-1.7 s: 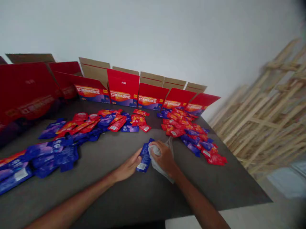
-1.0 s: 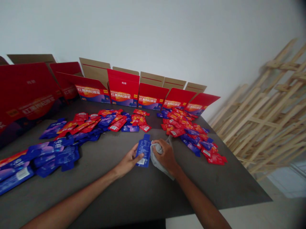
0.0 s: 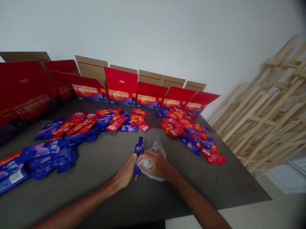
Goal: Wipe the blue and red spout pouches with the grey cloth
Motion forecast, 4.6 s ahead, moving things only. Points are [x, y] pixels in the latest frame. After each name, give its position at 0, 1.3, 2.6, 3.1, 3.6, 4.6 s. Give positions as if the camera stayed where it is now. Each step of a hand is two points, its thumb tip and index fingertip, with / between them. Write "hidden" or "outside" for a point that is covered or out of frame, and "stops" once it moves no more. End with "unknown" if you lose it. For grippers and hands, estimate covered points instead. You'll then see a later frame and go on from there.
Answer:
grey cloth: [153, 162] [154, 160] [177, 155] [181, 150] [186, 146] [155, 134]
blue spout pouch: [139, 155] hidden [172, 129] hidden hidden hidden
right hand: [141, 166]/[138, 162] [143, 165]/[139, 162] [178, 129]/[177, 132] unknown

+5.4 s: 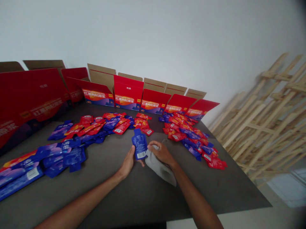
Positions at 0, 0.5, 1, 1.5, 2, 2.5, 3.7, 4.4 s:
grey cloth: [160, 167] [157, 156] [156, 159] [156, 160] [156, 161] [157, 166] [151, 162] [156, 163]
blue spout pouch: [140, 145] [145, 155] [143, 154] [143, 149] [143, 151] [145, 157] [140, 159] [143, 157]
left hand: [135, 146]/[145, 148] [141, 151]/[147, 150] [140, 148]/[147, 152] [137, 147]/[143, 145] [139, 150]/[146, 148] [143, 152]/[146, 148] [140, 149]/[147, 153] [141, 149]/[147, 153]
right hand: [150, 146]/[148, 148] [150, 151]/[147, 145] [148, 148]/[146, 144] [142, 163]/[137, 159] [143, 158]/[138, 155] [147, 149]/[145, 146] [141, 155]/[139, 151] [148, 149]/[146, 145]

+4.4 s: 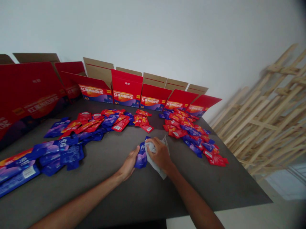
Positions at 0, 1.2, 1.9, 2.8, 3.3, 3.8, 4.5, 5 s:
grey cloth: [156, 160] [155, 160] [162, 166] [187, 138] [188, 144] [181, 150] [168, 164] [159, 163]
red spout pouch: [121, 124] [121, 124] [121, 124] [121, 124] [121, 124] [121, 124] [125, 133] [130, 135]
left hand: [141, 146]/[146, 150] [139, 145]/[144, 148] [138, 143]/[142, 143] [150, 168]/[137, 175] [150, 161]/[143, 173] [131, 142]/[133, 136] [128, 139]/[121, 132] [130, 142]/[127, 134]
right hand: [148, 146]/[145, 142] [146, 146]/[144, 143] [144, 151]/[147, 155] [190, 122]/[189, 125] [186, 125]/[189, 128] unknown

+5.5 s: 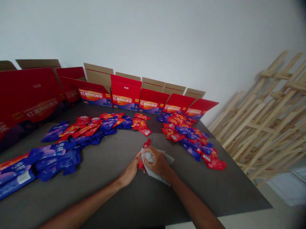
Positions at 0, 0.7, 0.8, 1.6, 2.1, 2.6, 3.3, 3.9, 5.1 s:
grey cloth: [155, 167] [155, 166] [153, 168] [154, 167] [154, 166] [156, 162] [157, 167] [156, 166] [162, 166]
red spout pouch: [143, 158] [142, 159] [141, 155] [142, 156] [141, 155] [142, 149] [145, 154] [146, 150] [145, 149]
left hand: [141, 155]/[147, 149] [138, 155]/[144, 147] [137, 153]/[141, 145] [137, 153]/[142, 146] [137, 153]/[143, 147] [143, 155]/[142, 144] [140, 153]/[146, 145] [141, 152]/[146, 143] [139, 150]/[143, 141]
right hand: [146, 158]/[143, 154] [146, 161]/[142, 157] [143, 166]/[139, 162] [144, 164]/[140, 160] [145, 163]/[141, 160] [155, 151]/[153, 149] [146, 158]/[144, 154] [145, 161]/[141, 156] [146, 159]/[146, 160]

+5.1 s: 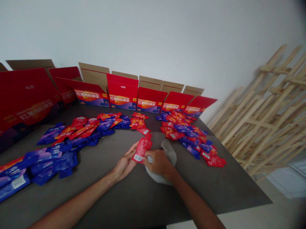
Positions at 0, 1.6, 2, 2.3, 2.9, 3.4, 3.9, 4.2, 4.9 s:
grey cloth: [161, 165] hidden [159, 164] [158, 164] [158, 165] [151, 168] [148, 171] stops
red spout pouch: [144, 130] [144, 130] [144, 130] [144, 132] [138, 141] [142, 143] [148, 147] [140, 147] [142, 147]
left hand: [137, 150]/[141, 141] [129, 147]/[134, 143] [139, 144]/[145, 136] [147, 141]/[149, 136] [140, 146]/[135, 137] [140, 151]/[147, 151] [141, 152]/[148, 148] [135, 147]/[143, 145] [138, 148]/[143, 144]

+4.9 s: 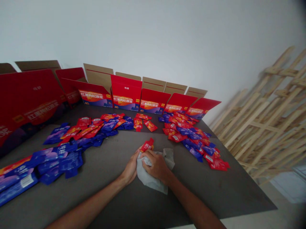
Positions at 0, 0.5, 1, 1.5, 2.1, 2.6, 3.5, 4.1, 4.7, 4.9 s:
grey cloth: [152, 174] [156, 168] [157, 165] [155, 172] [156, 172] [159, 169] [158, 162] [158, 167] stops
red spout pouch: [146, 149] [146, 152] [145, 156] [146, 151] [144, 150] [144, 152] [141, 152] [145, 153] stops
right hand: [145, 161]/[141, 157] [150, 154]/[147, 151] [155, 150]/[152, 147] [147, 159]/[143, 156] [148, 162]/[143, 158] [153, 154]/[149, 151] [160, 147]/[157, 145] [154, 153]/[151, 151] [156, 149]/[153, 146] [153, 152]/[150, 149]

